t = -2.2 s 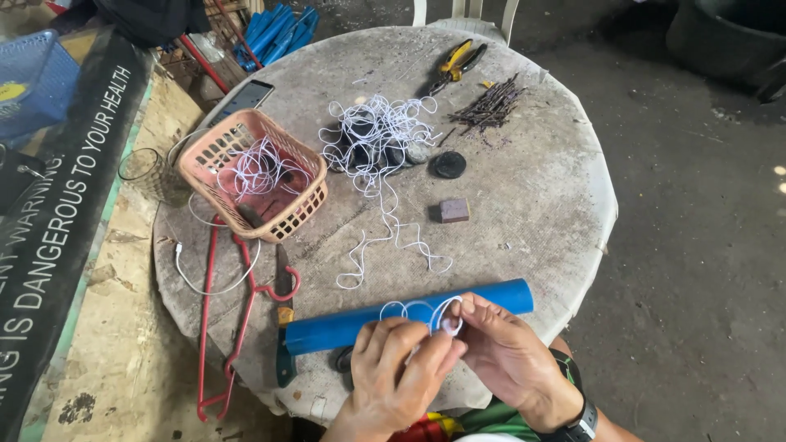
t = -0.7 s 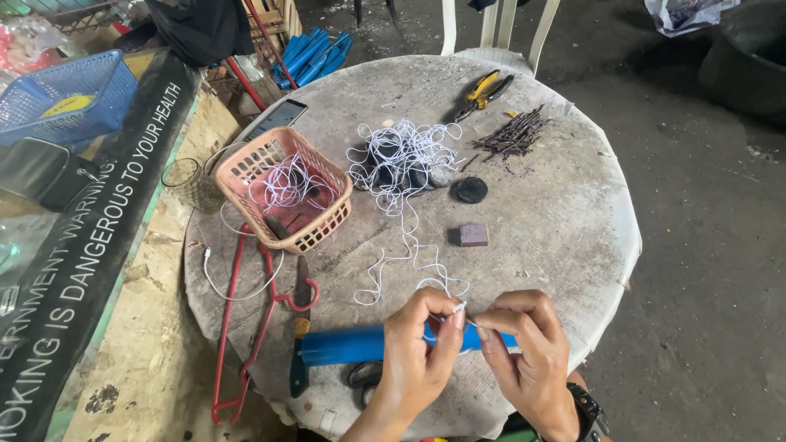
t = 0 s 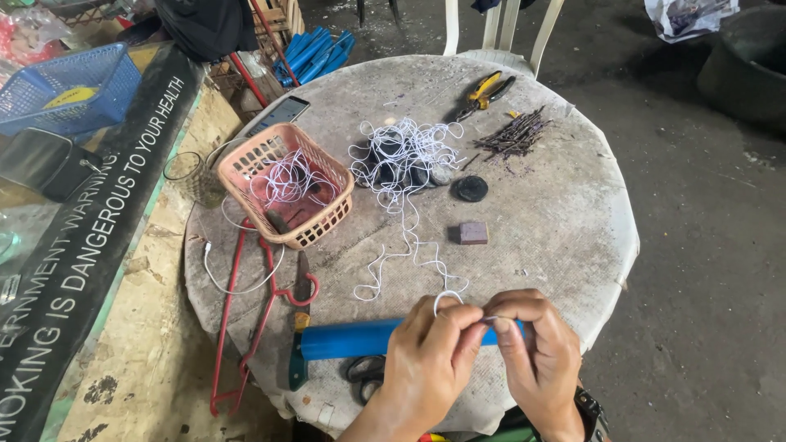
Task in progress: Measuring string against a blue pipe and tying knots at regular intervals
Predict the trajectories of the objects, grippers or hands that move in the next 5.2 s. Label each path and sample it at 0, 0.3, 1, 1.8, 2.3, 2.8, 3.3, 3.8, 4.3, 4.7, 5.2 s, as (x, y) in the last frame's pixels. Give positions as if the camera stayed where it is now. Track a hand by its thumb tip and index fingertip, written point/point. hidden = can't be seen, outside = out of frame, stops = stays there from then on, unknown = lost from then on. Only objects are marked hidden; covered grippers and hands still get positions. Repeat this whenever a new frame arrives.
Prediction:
white string piece: (473, 316) (483, 329) (481, 325) (452, 339) (448, 348) (432, 340) (420, 340) (425, 339) (395, 167) hidden hidden
white string piece: (409, 254) (409, 254) (409, 254) (409, 254) (409, 254) (409, 254) (409, 254) (409, 254) (409, 254) (417, 251) (461, 311)
left hand: (483, 322)/(476, 315) (473, 330)/(470, 340) (475, 329)/(465, 327) (391, 338)/(402, 338) (346, 360)/(344, 362) (308, 353)/(305, 354) (293, 350)/(294, 355) (292, 346)/(293, 351) (313, 178)/(310, 178) (377, 264)/(383, 269) (409, 339)/(403, 354)
right hand: (502, 321)/(492, 316) (495, 322)/(483, 320) (500, 327)/(494, 323) (518, 334)/(512, 331) (560, 339)/(546, 328) (567, 334)/(560, 328) (556, 334)/(549, 324) (556, 336)/(552, 322) (480, 170)/(484, 147) (437, 255)/(431, 247) (513, 299)/(495, 306)

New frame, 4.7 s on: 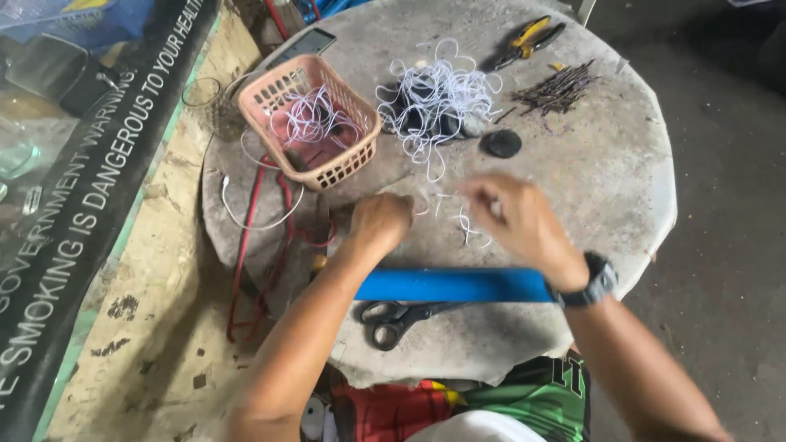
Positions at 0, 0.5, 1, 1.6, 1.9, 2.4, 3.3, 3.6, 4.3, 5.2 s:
white string piece: (440, 203) (483, 265) (476, 349) (500, 270) (324, 294) (428, 267) (487, 291) (439, 277) (500, 286) (491, 286)
left hand: (397, 212)/(403, 219) (431, 286)/(424, 300) (445, 322)/(442, 334) (323, 284)/(332, 272) (299, 282)/(300, 267) (485, 311)/(486, 290) (282, 285)/(275, 271) (442, 291)/(451, 293) (488, 297)/(486, 308) (442, 304)/(440, 318)
right hand: (467, 204)/(461, 195) (545, 256)/(526, 260) (558, 354)/(510, 348) (711, 278)/(714, 257) (688, 285)/(674, 265) (472, 320)/(448, 309) (709, 272)/(691, 266) (502, 313)/(489, 307) (491, 301)/(474, 289) (571, 257)/(550, 257)

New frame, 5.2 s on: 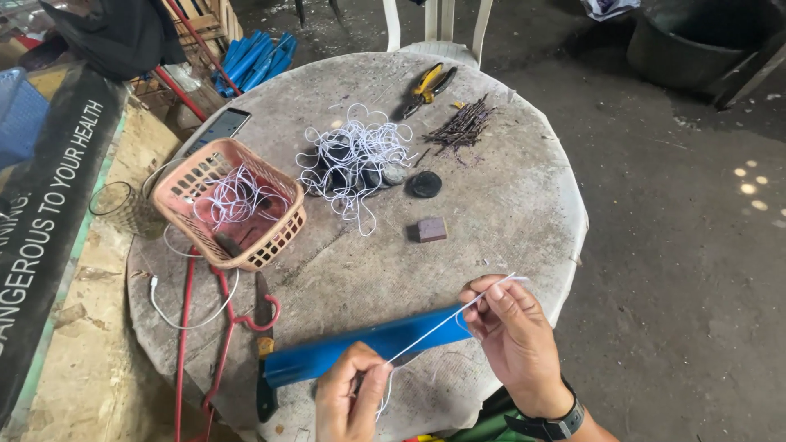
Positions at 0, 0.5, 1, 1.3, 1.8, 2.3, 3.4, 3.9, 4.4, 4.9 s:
white string piece: (436, 328) (419, 322) (426, 326) (426, 338) (386, 343) (402, 354) (393, 340) (389, 347) (375, 336) (442, 302)
left hand: (383, 366)/(385, 380) (308, 382)/(318, 393) (288, 405)/(284, 410) (275, 411)/(272, 410) (212, 374)/(208, 372) (270, 382)/(259, 381) (255, 372)/(261, 375) (257, 377)/(263, 382) (232, 361)/(235, 363) (482, 388)/(474, 383)
right hand: (492, 287)/(475, 291) (530, 268)/(511, 265) (548, 270)/(528, 267) (580, 267)/(564, 264) (543, 318)/(531, 303) (532, 329)/(522, 324) (515, 318)/(512, 308) (514, 319)/(512, 315) (521, 320)/(517, 320) (487, 318)/(476, 332)

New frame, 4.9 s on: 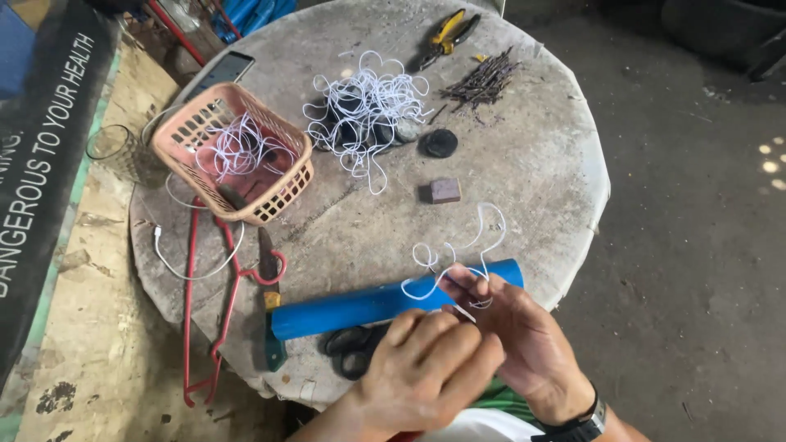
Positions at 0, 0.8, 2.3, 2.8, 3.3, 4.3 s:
white string piece: (452, 264) (455, 264) (455, 302) (453, 312) (444, 310) (428, 308)
left hand: (491, 352)/(482, 347) (452, 305)/(450, 311) (456, 309)/(452, 310) (445, 315)/(445, 322) (435, 307)/(435, 321) (407, 303)/(399, 308)
right hand: (497, 283)/(485, 296) (472, 284)/(464, 289) (478, 322)/(468, 315) (469, 310)/(460, 303) (453, 311)/(452, 303) (463, 309)/(458, 313)

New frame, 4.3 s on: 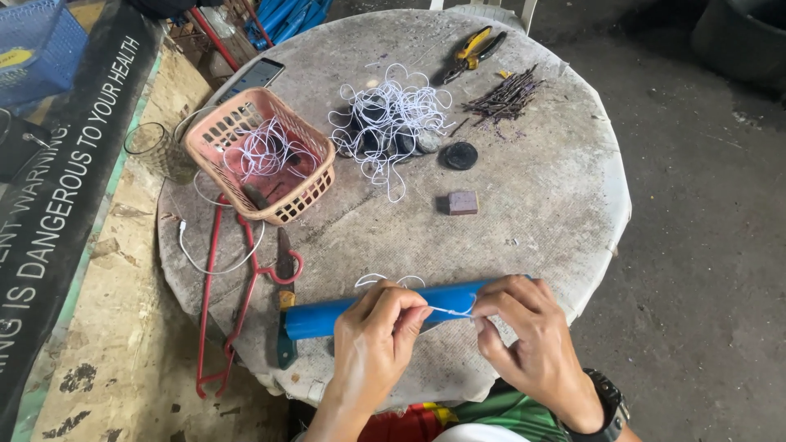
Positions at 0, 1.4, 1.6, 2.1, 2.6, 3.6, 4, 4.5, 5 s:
white string piece: (447, 312) (451, 341) (454, 348) (462, 349) (465, 348) (473, 328) (456, 300) (470, 292) (461, 303)
left hand: (427, 305)/(419, 310) (430, 340)/(423, 334) (432, 344)/(428, 339) (440, 345)/(428, 348) (444, 344)/(427, 349) (457, 320)/(455, 327) (452, 324)/(449, 322) (472, 348)/(471, 338) (464, 314)/(459, 315)
right hand: (482, 315)/(476, 320) (491, 343)/(480, 346) (500, 348)/(495, 353) (504, 350)/(506, 350) (516, 343)/(513, 340) (478, 341)/(470, 323) (486, 338)/(471, 344) (478, 314)/(472, 332) (474, 325)/(475, 326)

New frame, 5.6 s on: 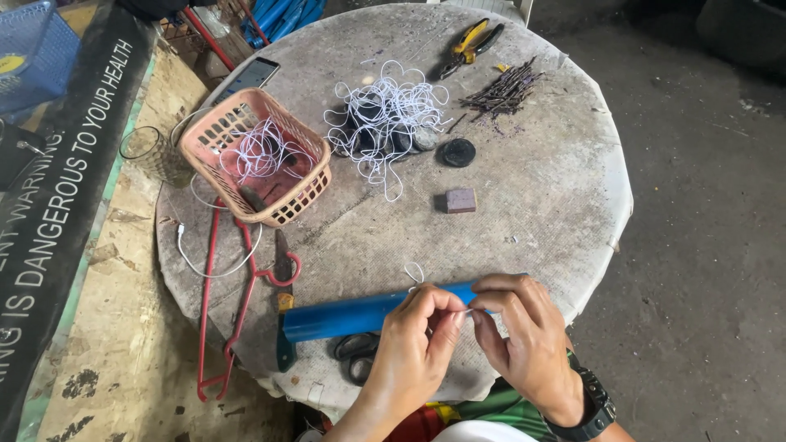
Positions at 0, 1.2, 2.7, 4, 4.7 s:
white string piece: (462, 311) (442, 323) (450, 313) (414, 311) (414, 306)
left hand: (458, 312)/(458, 316) (432, 328)/(434, 307) (367, 334)/(363, 338) (291, 330)/(288, 336) (280, 321)/(287, 325)
right hand: (478, 309)/(475, 305) (505, 311)/(498, 296) (548, 296)/(541, 290) (547, 295)/(541, 285) (543, 293)/(545, 282)

